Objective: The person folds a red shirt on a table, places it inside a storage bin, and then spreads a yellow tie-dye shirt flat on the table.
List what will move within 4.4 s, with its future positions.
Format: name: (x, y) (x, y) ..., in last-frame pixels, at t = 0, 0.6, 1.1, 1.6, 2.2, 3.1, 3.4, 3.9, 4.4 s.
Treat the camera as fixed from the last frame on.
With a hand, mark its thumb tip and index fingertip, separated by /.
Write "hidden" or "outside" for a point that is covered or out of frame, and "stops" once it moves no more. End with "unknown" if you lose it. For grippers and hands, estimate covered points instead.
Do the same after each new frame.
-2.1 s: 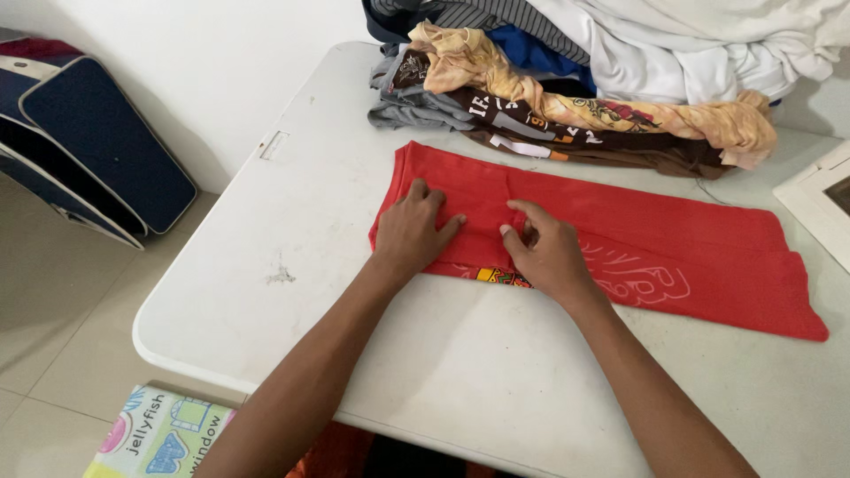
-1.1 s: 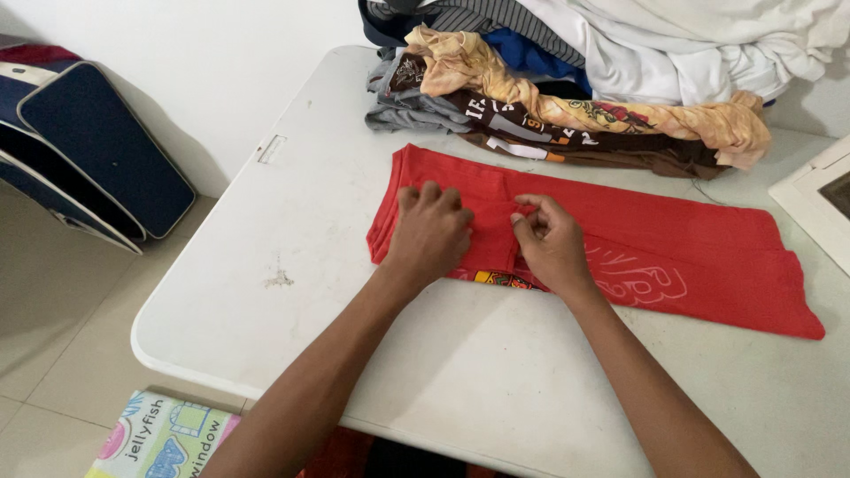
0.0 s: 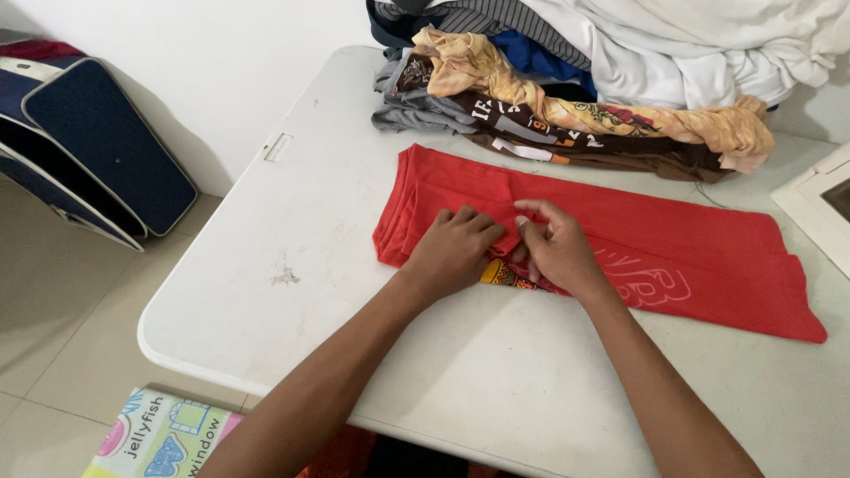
left hand: (485, 255)/(500, 231) (454, 239)/(477, 215) (448, 245)/(463, 233) (453, 271)/(463, 248) (480, 241)/(484, 213) (482, 236)/(476, 198) (465, 217)/(441, 178) (485, 236)/(476, 195) (464, 215)/(445, 178)
right hand: (519, 225)/(514, 210) (520, 233)/(516, 221) (517, 245)/(512, 233) (523, 260)/(507, 249) (492, 250)/(496, 218) (489, 253)/(499, 205) (490, 254)/(502, 207) stops

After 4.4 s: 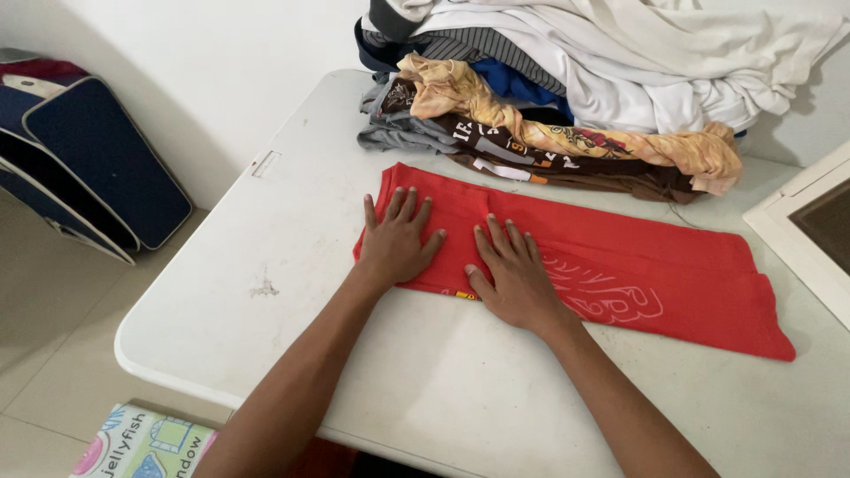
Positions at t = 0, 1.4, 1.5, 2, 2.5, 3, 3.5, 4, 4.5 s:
red shirt: (568, 264) (568, 264) (568, 264) (568, 264) (575, 260) (577, 260) (579, 253) (576, 258) (597, 270)
left hand: (442, 234)/(424, 199) (477, 264)/(464, 217) (478, 267)/(465, 219) (473, 263)/(463, 217) (471, 266)/(463, 221) (582, 290)/(579, 257) (614, 307)/(608, 268) (583, 285)/(575, 243) (602, 300)/(593, 256)
right hand: (469, 269)/(481, 229) (575, 238)/(581, 221) (642, 240)/(647, 231) (739, 286)/(759, 297) (743, 286)/(752, 284) (743, 275)/(757, 267) (753, 279)/(764, 263) (746, 290)/(763, 266) (777, 295)/(794, 270)

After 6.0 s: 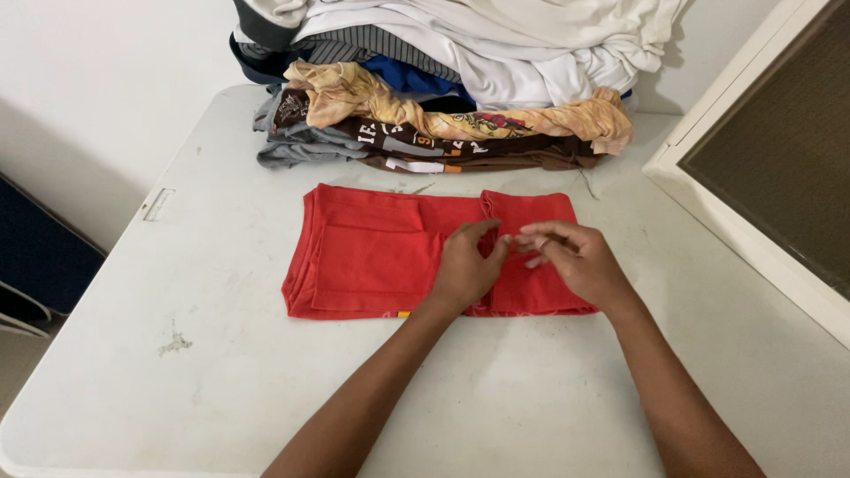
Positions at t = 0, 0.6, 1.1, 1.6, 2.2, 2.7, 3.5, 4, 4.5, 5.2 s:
red shirt: (465, 255) (461, 255) (431, 253) (443, 250) (519, 263) (505, 272) (497, 271) stops
left hand: (507, 238)/(495, 221) (495, 239)/(495, 215) (400, 229)/(398, 207) (419, 230)/(416, 209) (499, 234)/(487, 212) (441, 246)/(413, 216) (419, 243)/(397, 210) (399, 217)/(384, 199) (500, 281)/(492, 248) (460, 255)/(436, 223)
right hand: (539, 240)/(523, 230) (582, 226)/(579, 220) (540, 239)/(543, 239) (542, 216)/(542, 220) (605, 221)/(613, 234) (582, 225)/(593, 238) (562, 237)/(580, 228) (563, 240)/(583, 227) (521, 260)/(533, 224) (494, 266)/(499, 235)

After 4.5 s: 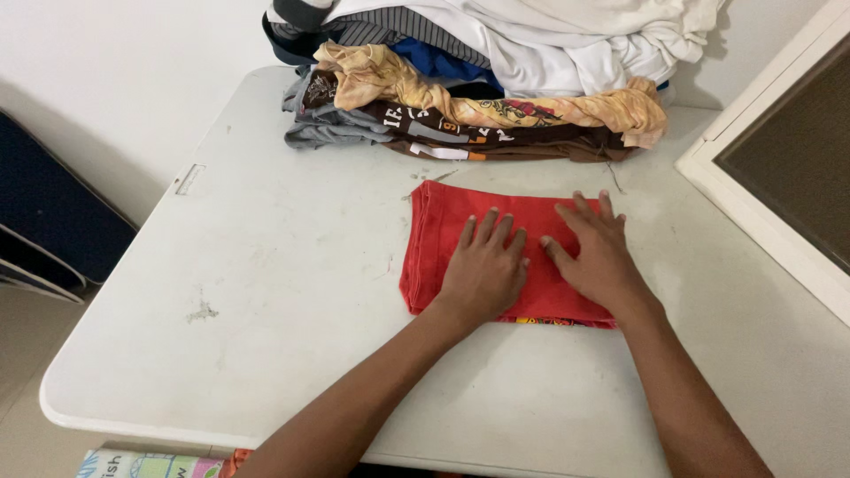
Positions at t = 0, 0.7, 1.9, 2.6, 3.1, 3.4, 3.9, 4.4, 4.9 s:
left hand: (524, 261)/(518, 229) (485, 234)/(462, 201) (509, 234)/(494, 207) (491, 240)/(467, 206) (491, 239)/(462, 204) (486, 235)/(464, 206) (490, 238)/(467, 204) (492, 241)/(471, 206) (490, 214)/(460, 181)
right hand: (546, 242)/(560, 207) (518, 247)/(525, 216) (521, 251)/(524, 217) (505, 271)/(522, 228) (561, 265)/(577, 238) (496, 234)/(501, 207) (522, 225)/(529, 201) (568, 221)/(575, 195) (562, 219)/(567, 193)

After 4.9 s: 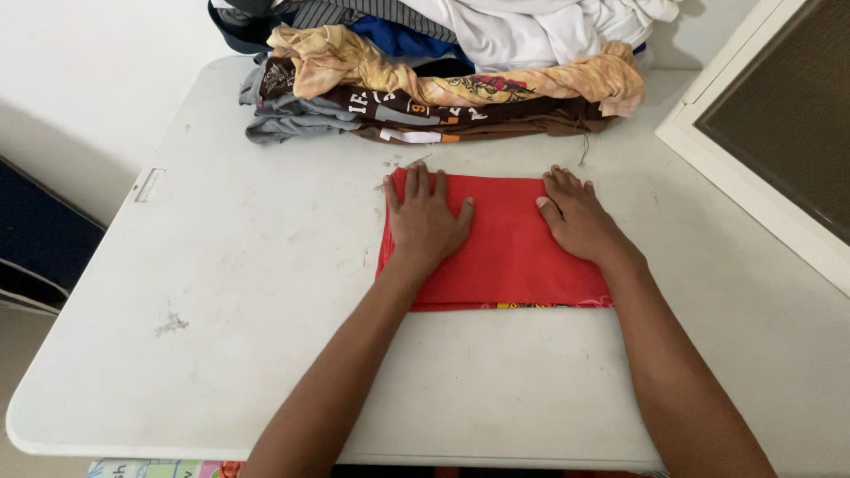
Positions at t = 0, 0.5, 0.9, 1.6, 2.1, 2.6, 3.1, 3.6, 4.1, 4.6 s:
red shirt: (490, 242) (490, 242) (490, 242) (490, 242) (490, 242) (496, 226) (498, 225) (496, 224) (491, 220) (485, 224)
left hand: (468, 203)/(434, 171) (513, 249)/(488, 206) (504, 244)/(484, 201) (477, 241)/(456, 198) (477, 243)/(456, 200) (477, 243)/(455, 199) (477, 243)/(455, 200) (477, 246)/(456, 202) (478, 246)/(456, 204) (449, 210)/(444, 192)
right hand: (542, 202)/(548, 175) (519, 213)/(522, 180) (508, 216)/(518, 183) (512, 209)/(519, 181) (545, 196)/(547, 185) (586, 194)/(600, 191) (617, 170)/(603, 179) (632, 146)/(577, 183) (626, 153)/(571, 166) (594, 171)/(544, 180)

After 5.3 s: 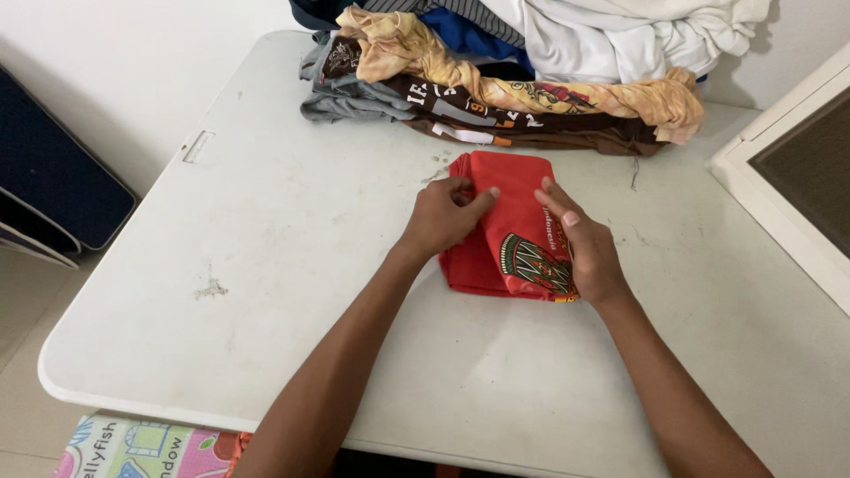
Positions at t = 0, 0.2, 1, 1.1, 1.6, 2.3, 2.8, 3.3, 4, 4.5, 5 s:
left hand: (490, 191)/(475, 198) (480, 193)/(469, 178) (482, 198)/(469, 163) (481, 199)/(467, 164) (481, 197)/(463, 168) (472, 194)/(457, 179) (473, 186)/(463, 204) (463, 192)/(455, 203) (497, 222)/(480, 185) (500, 230)/(480, 187) (499, 231)/(481, 186)
right hand: (570, 212)/(539, 194) (534, 240)/(523, 211) (501, 251)/(500, 215) (499, 254)/(499, 217) (497, 248)/(498, 212) (479, 302)/(482, 232) (489, 271)/(476, 232) (507, 238)/(496, 211) (510, 250)/(502, 201) (519, 218)/(510, 194) (503, 193)/(509, 168)

